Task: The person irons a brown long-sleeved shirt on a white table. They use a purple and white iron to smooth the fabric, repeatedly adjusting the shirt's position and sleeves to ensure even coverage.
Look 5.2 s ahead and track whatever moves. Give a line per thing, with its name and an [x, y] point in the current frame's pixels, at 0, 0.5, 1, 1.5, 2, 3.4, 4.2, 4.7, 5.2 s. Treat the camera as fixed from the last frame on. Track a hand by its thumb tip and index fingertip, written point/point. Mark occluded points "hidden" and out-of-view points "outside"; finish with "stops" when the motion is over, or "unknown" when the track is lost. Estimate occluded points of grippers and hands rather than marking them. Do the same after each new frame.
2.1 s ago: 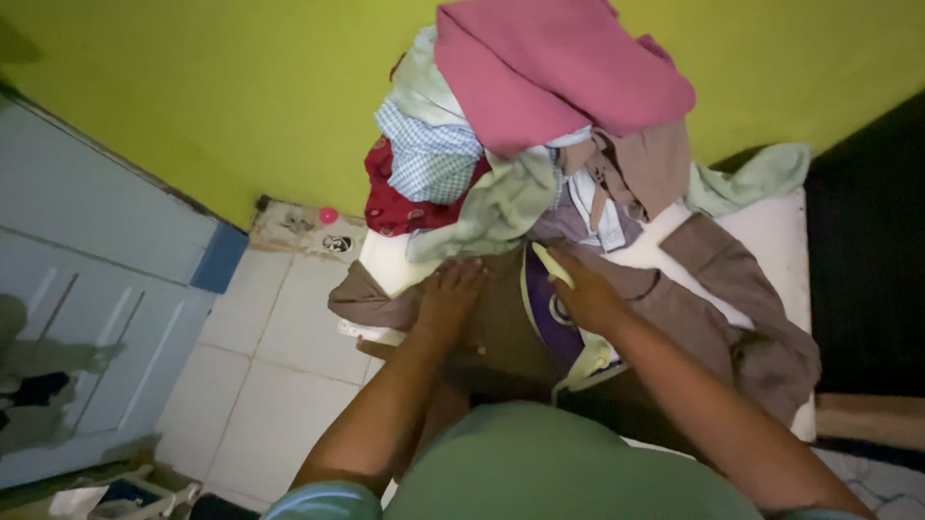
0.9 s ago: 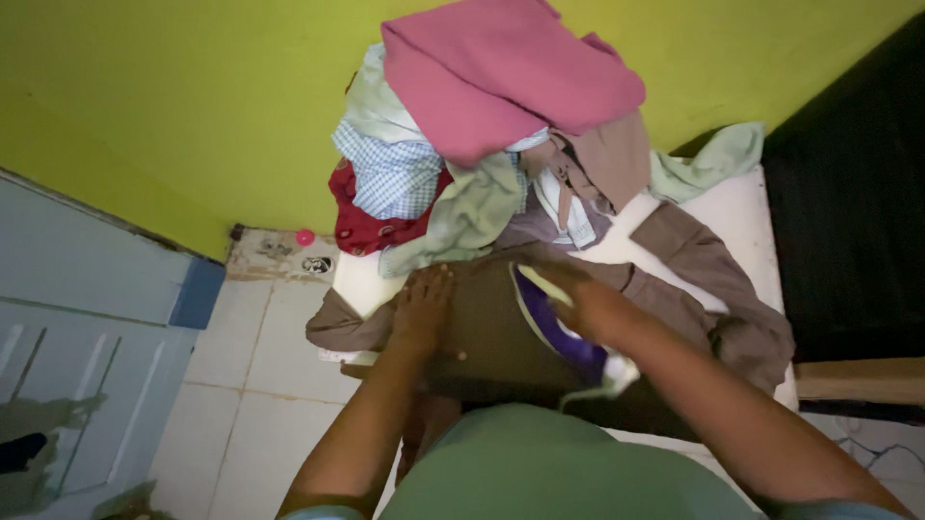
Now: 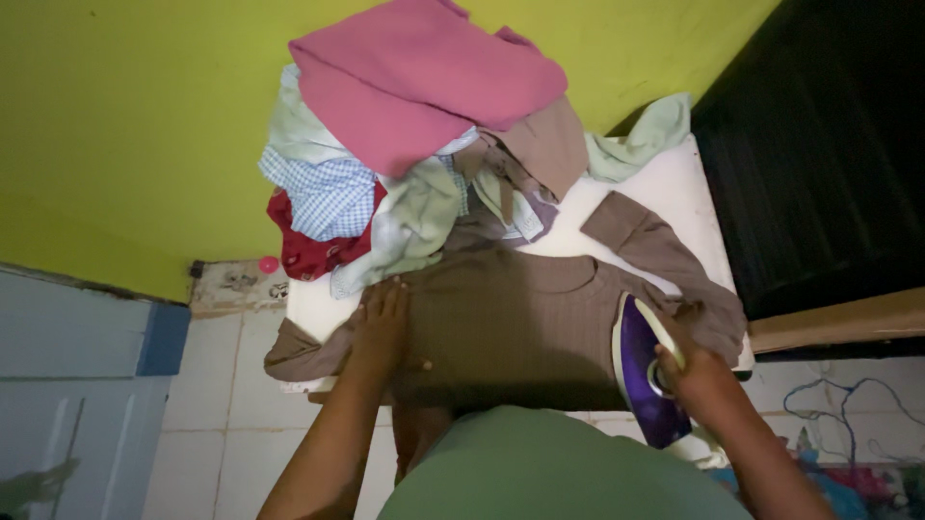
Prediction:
purple and white iron: [653, 373] [648, 302] [726, 279] [745, 254] [771, 279] [771, 279] [771, 279] [771, 279] [768, 255]
brown long-sleeved shirt: [513, 329] [508, 321] [512, 318] [422, 311] [468, 323] [377, 296] [445, 291] [428, 289] [448, 295]
left hand: [426, 368]/[403, 284] [451, 315]/[419, 271] [401, 241]/[408, 246] [243, 247]/[246, 246] [497, 275]/[487, 246] [219, 217]/[223, 179] [386, 227]/[380, 220] [481, 287]/[483, 272] [489, 304]/[484, 259]
right hand: [656, 347]/[667, 319] [644, 264]/[666, 249] [766, 323]/[764, 306] [824, 260]/[794, 261] [848, 315]/[810, 282] [586, 289]/[576, 268] [677, 320]/[682, 321] [722, 357]/[769, 363] [733, 293]/[755, 275]

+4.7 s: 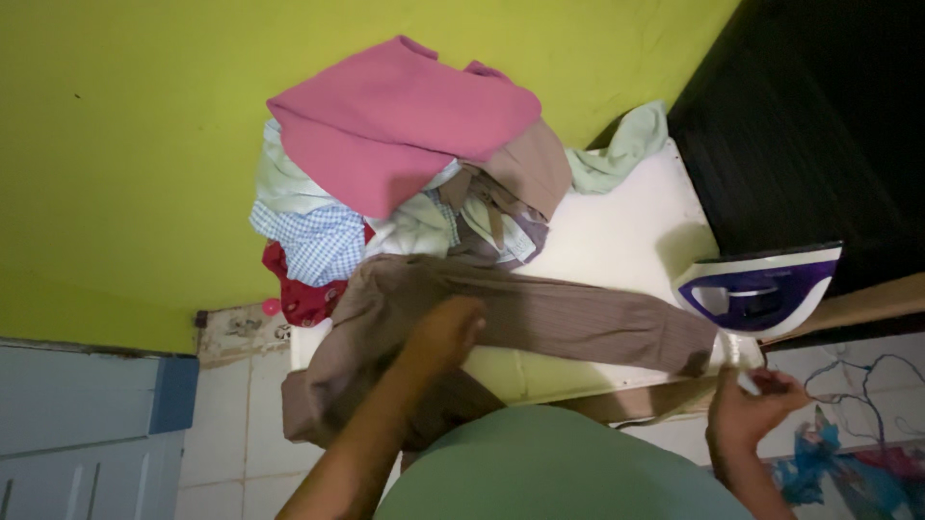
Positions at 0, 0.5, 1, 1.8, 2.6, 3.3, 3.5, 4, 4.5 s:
purple and white iron: [760, 290] [756, 269] [685, 318] [664, 315] [556, 338] [426, 390] [412, 389] stops
brown long-sleeved shirt: [426, 332] [447, 334] [459, 343] [458, 345] [429, 372] [476, 357] [482, 349] [486, 346] [491, 349]
left hand: [479, 325]/[479, 309] [489, 338]/[480, 294] [505, 347]/[490, 294] [488, 350]/[474, 309] [423, 402]/[393, 339] [409, 411]/[362, 336] [408, 412]/[361, 337] stops
right hand: [726, 369]/[773, 371] [728, 306]/[747, 286] [657, 316]/[690, 296] [643, 307]/[676, 300] [563, 326]/[580, 305] [425, 379]/[430, 355] [411, 374]/[390, 333] [418, 381]/[399, 346] [418, 377]/[396, 346]

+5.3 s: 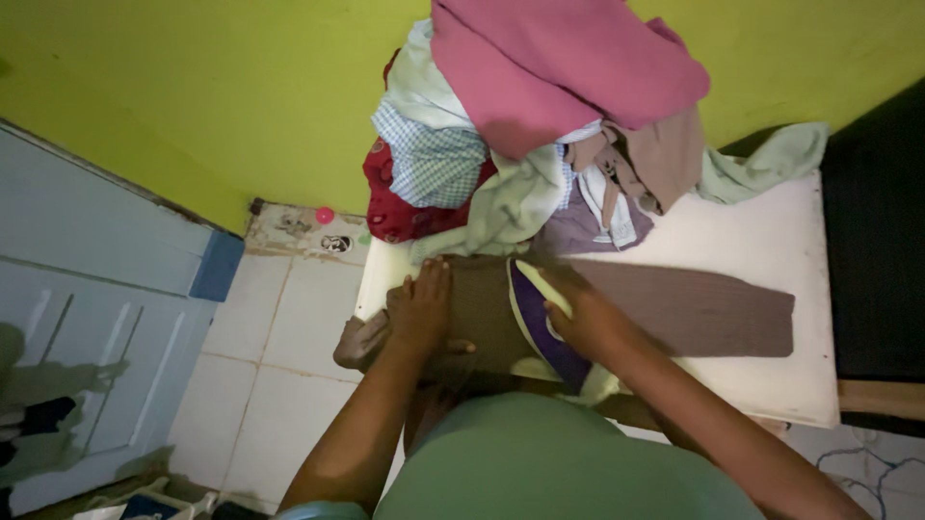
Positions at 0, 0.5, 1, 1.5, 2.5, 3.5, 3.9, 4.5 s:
purple and white iron: [552, 326] [573, 319] [586, 311] [619, 312] [703, 299] [774, 334] [767, 337] [637, 317]
brown long-sleeved shirt: [506, 318] [505, 309] [506, 305] [512, 303] [555, 297] [554, 310] [535, 316] [515, 313]
left hand: [471, 353]/[445, 265] [470, 351]/[444, 262] [469, 346]/[444, 260] [471, 343]/[443, 256] [544, 329]/[538, 267] [520, 320]/[522, 270] [494, 351]/[480, 286] [494, 366]/[461, 269]
right hand: [547, 307]/[542, 267] [567, 294]/[571, 257] [587, 284]/[593, 251] [626, 290]/[638, 255] [716, 279]/[734, 245] [790, 312]/[814, 283] [775, 321]/[804, 318] [623, 336]/[673, 335]

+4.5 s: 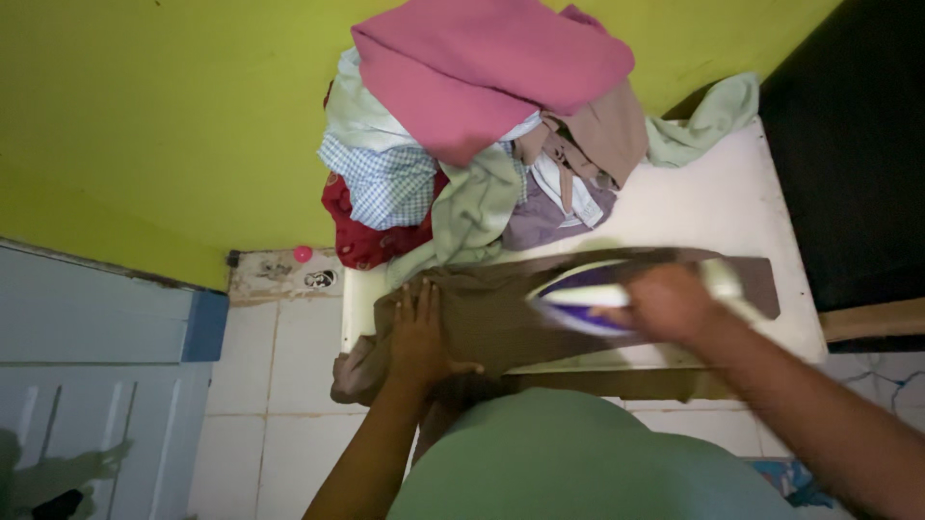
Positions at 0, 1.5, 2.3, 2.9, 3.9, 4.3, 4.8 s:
purple and white iron: [607, 299] [627, 319] [691, 314] [528, 288] [619, 280] [598, 281] [641, 276]
brown long-sleeved shirt: [491, 318] [500, 322] [511, 323] [509, 336] [511, 325] [509, 328] [512, 319]
left hand: [481, 374]/[431, 286] [479, 370]/[430, 286] [489, 354]/[441, 283] stops
right hand: [596, 320]/[645, 310] [609, 334]/[659, 326] [674, 306]/[712, 296] [501, 298]/[529, 281] [603, 285]/[634, 267] [576, 290]/[606, 272] [617, 276]/[654, 264]

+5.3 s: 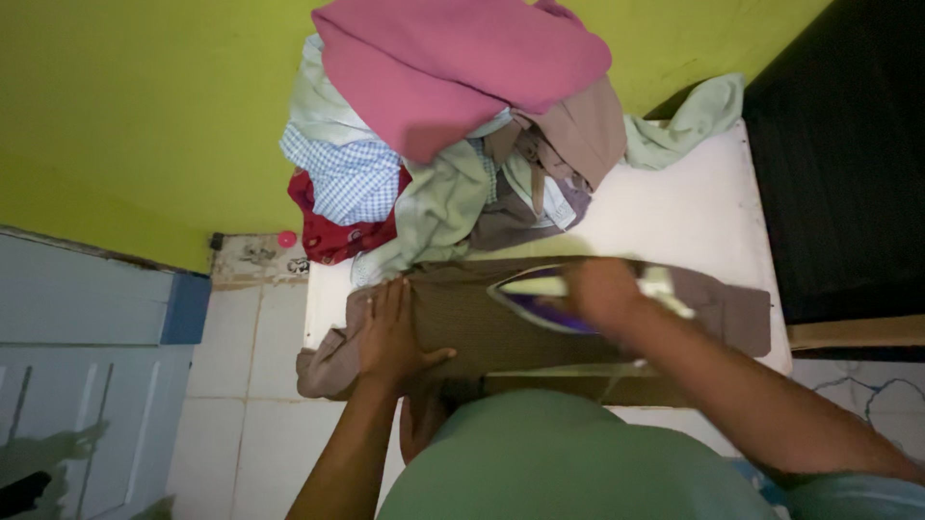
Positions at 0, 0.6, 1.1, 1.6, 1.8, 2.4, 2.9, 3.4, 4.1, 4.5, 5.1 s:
purple and white iron: [564, 298] [561, 318] [644, 306] [544, 340] [542, 339] [716, 316] [754, 282] [783, 187] [814, 193] stops
brown long-sleeved shirt: [474, 325] [473, 319] [476, 322] [477, 312] [473, 310] [481, 315] [493, 309] [498, 310] [552, 310] [548, 305] [580, 276]
left hand: [453, 356]/[404, 277] [453, 355]/[401, 277] [453, 357]/[403, 278] [455, 354]/[405, 278] [440, 346]/[390, 276] [435, 347]/[384, 274] [402, 304]/[394, 294] [436, 309]/[405, 290] [518, 346]/[528, 312] [492, 339]/[483, 307] [423, 230]/[426, 216]
right hand: [540, 308]/[581, 299] [542, 331]/[579, 318] [629, 304]/[668, 307] [524, 356]/[561, 338] [521, 354]/[554, 332] [698, 301]/[741, 307] [777, 300]/[792, 276] [786, 217]/[815, 206] [628, 330]/[662, 271] [682, 232]/[666, 217] outside

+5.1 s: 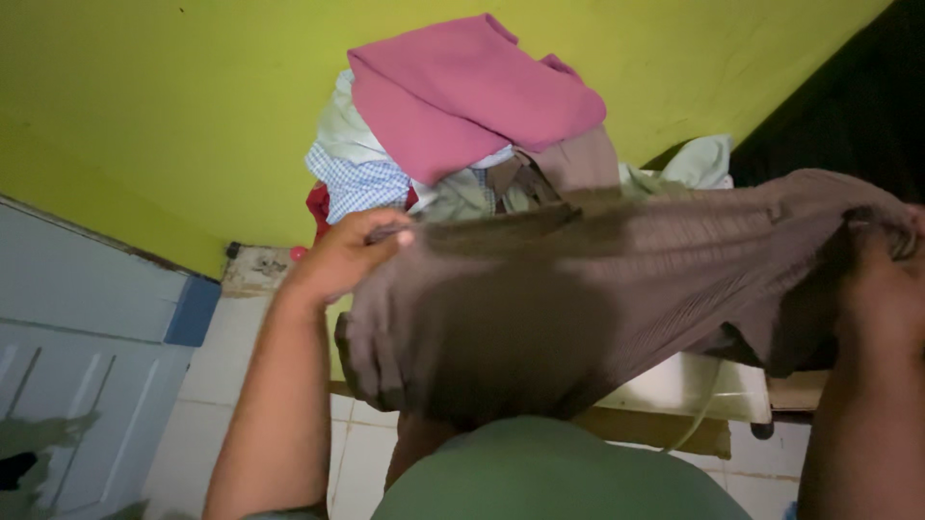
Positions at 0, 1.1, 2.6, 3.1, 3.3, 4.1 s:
brown long-sleeved shirt: [549, 296] [470, 313] [636, 321] [636, 335] stops
left hand: [410, 241]/[415, 230] [385, 203]/[399, 187] [483, 259]/[479, 233] [433, 341]/[409, 333] [427, 373]/[415, 369] [372, 318]/[352, 311]
right hand: [863, 228]/[882, 213] [606, 328]/[614, 273] [802, 289]/[828, 279] [577, 329]/[595, 274] [596, 341]/[632, 286] [606, 339]/[657, 274]

